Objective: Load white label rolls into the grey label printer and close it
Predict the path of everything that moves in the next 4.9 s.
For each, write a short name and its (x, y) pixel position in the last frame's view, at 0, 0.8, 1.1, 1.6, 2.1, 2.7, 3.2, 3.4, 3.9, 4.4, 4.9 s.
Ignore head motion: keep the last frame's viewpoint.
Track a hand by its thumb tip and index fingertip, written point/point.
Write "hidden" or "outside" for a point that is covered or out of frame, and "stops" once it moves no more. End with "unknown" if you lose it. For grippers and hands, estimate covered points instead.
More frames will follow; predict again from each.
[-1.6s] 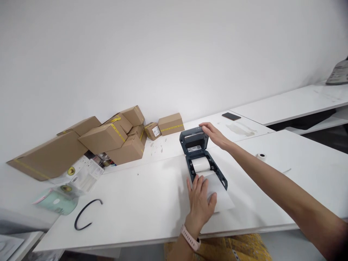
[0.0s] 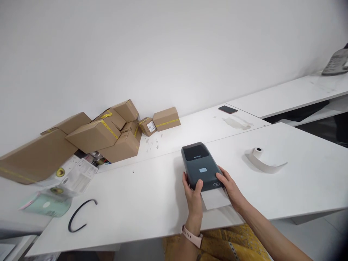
left hand: (198, 179)/(185, 172) (198, 181)/(185, 169) (206, 183)/(198, 167) (204, 182)/(197, 167) (205, 182)/(196, 167) (190, 192)/(182, 183) (190, 192)/(186, 184) (190, 192)/(185, 183) (195, 185)/(187, 172) (203, 187)/(186, 174) (198, 185)/(185, 173)
right hand: (217, 171)/(216, 166) (227, 185)/(225, 181) (217, 199)/(220, 220) (218, 207)/(223, 229) (231, 208)/(231, 227) (211, 175)/(203, 171) (208, 177)/(203, 170) (206, 178)/(202, 171) (209, 179)/(204, 170) (208, 180)/(204, 171) (218, 177)/(218, 162)

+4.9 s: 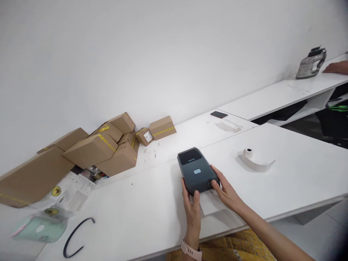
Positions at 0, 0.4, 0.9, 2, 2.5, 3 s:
grey label printer: (197, 171) (196, 170) (193, 165) (193, 167) (191, 167) (195, 166)
wide white label roll: hidden (193, 167) (193, 167) (190, 167) (190, 164) (229, 154)
left hand: (194, 190)/(182, 179) (174, 167)/(168, 158) (183, 166)/(178, 161) stops
right hand: (212, 180)/(211, 166) (194, 147)/(192, 137) (181, 122)/(184, 123) (196, 170)/(186, 162) (198, 170)/(185, 158) (227, 159)/(226, 145)

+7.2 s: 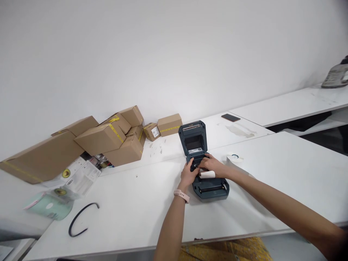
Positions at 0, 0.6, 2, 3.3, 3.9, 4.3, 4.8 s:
narrow white label roll: (206, 173) (203, 169) hidden (201, 164) (201, 164) (201, 165) (204, 171)
left hand: (199, 169)/(194, 158) (201, 170)/(192, 158) (207, 194)/(214, 186) (196, 169)/(193, 159) (190, 161)/(189, 149) (189, 162)/(190, 151) (196, 166)/(196, 155)
right hand: (200, 173)/(200, 170) (215, 202)/(205, 191) (229, 215)/(218, 207) (221, 139)/(213, 134) (198, 161)/(198, 153) (203, 174)/(199, 155) (212, 190)/(208, 190)

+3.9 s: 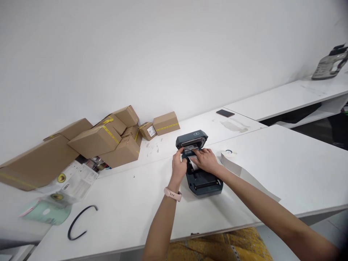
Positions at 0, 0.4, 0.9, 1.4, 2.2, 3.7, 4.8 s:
left hand: (185, 159)/(183, 147) (183, 161)/(184, 149) (191, 164)/(191, 153) (186, 164)/(188, 161) (200, 182)/(189, 167) (193, 178)/(182, 172) (192, 197)/(192, 192)
right hand: (192, 158)/(193, 151) (197, 171)/(193, 152) (205, 186)/(202, 186) (212, 199)/(206, 198) (218, 202)/(208, 201) (211, 167)/(212, 163) (208, 180)/(202, 173)

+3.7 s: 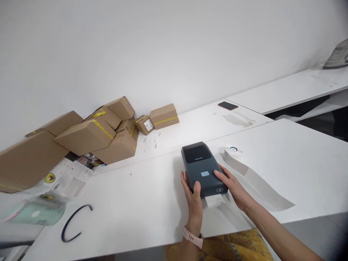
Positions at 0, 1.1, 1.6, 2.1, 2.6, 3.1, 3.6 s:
left hand: (195, 181)/(182, 173) (193, 201)/(194, 194) (193, 201)/(192, 193) (201, 195)/(190, 177) (205, 198)/(215, 196) (186, 174)/(188, 168) unknown
right hand: (216, 169)/(215, 163) (213, 185)/(205, 176) (214, 183)/(206, 174) (210, 146)/(200, 142) (194, 107)/(189, 115) (195, 110)/(192, 120) (201, 138)/(196, 139)

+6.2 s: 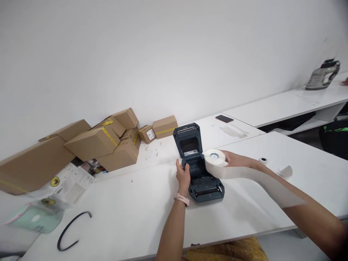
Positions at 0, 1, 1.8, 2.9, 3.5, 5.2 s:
grey label printer: (198, 167) (197, 167) (197, 167) hidden (200, 174) (202, 176)
wide white label roll: (215, 162) (195, 171) (196, 170) (198, 171) (198, 171) hidden
left hand: (187, 165)/(178, 160) (187, 165)/(178, 157) (189, 165)/(185, 161) unknown
right hand: (218, 170)/(209, 159) (203, 178)/(194, 166) (201, 178)/(193, 166) (202, 121)/(203, 113) (205, 149)/(198, 143) (215, 177)/(217, 170)

